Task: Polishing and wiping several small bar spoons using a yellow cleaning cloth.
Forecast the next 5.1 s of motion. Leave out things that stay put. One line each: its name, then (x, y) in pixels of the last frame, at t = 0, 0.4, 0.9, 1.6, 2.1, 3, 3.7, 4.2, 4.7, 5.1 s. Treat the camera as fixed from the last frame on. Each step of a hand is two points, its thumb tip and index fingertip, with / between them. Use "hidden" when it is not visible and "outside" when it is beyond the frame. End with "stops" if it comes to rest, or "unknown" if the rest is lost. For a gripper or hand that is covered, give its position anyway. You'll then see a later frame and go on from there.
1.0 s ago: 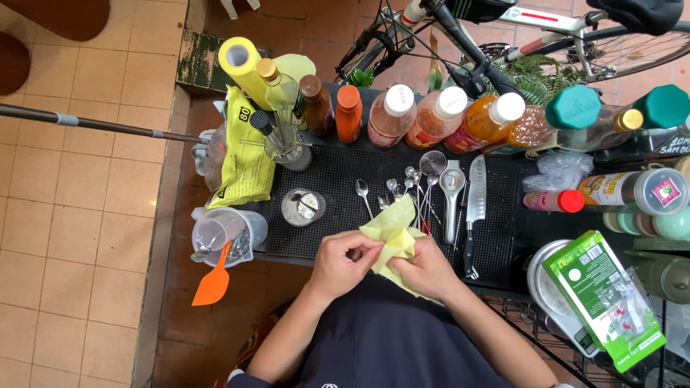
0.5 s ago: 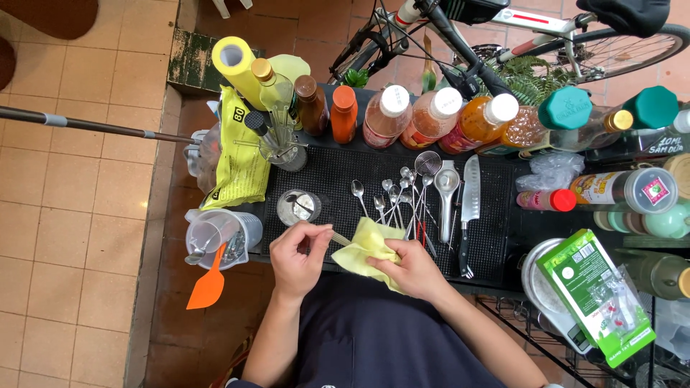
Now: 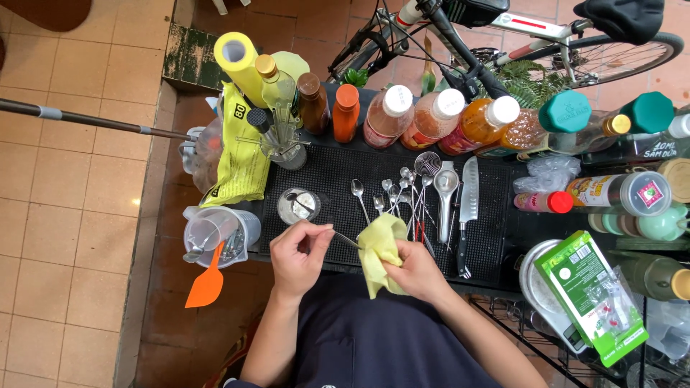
yellow cleaning cloth: (381, 250) (395, 248) (393, 251) (389, 261) (434, 234) (456, 230) (439, 231) (413, 243) (389, 263) (387, 261)
small metal spoon: (347, 239) (360, 237) (364, 234) (344, 237) (360, 258) (398, 254) (404, 250) (431, 226) (373, 231) (360, 238)
left hand: (330, 229)/(327, 226) (351, 243)/(346, 233) (369, 250)/(368, 247) (350, 245)/(348, 248) (349, 244)/(354, 243) (389, 261)/(396, 253) (391, 259)/(398, 247) (390, 253)/(397, 243) (368, 234)/(372, 214) (352, 220)/(358, 213)
right hand: (379, 261)/(373, 256) (393, 261)/(382, 255) (393, 264)/(385, 252) (385, 276)/(380, 272) (419, 249)/(417, 228) (457, 231)/(446, 220) (443, 230)/(440, 215) (416, 250)/(409, 238) (398, 271)/(385, 261) (388, 268)/(381, 260)

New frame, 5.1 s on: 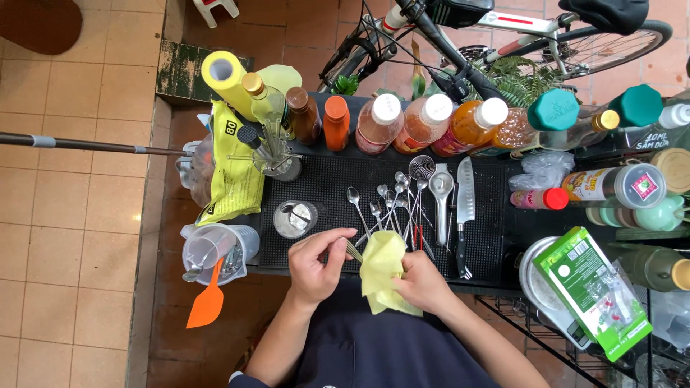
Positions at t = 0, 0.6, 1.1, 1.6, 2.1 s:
yellow cleaning cloth: (384, 272) (384, 265) (378, 279) (404, 250) (398, 263)
left hand: (344, 236)/(350, 229) (335, 238)/(342, 234) (328, 239)/(335, 235) (327, 238)/(334, 235) (374, 242)/(379, 241)
right hand: (385, 279)/(377, 272) (381, 272)/(372, 268) (372, 284)/(367, 275) (408, 244)/(396, 242) (391, 265)/(383, 261)

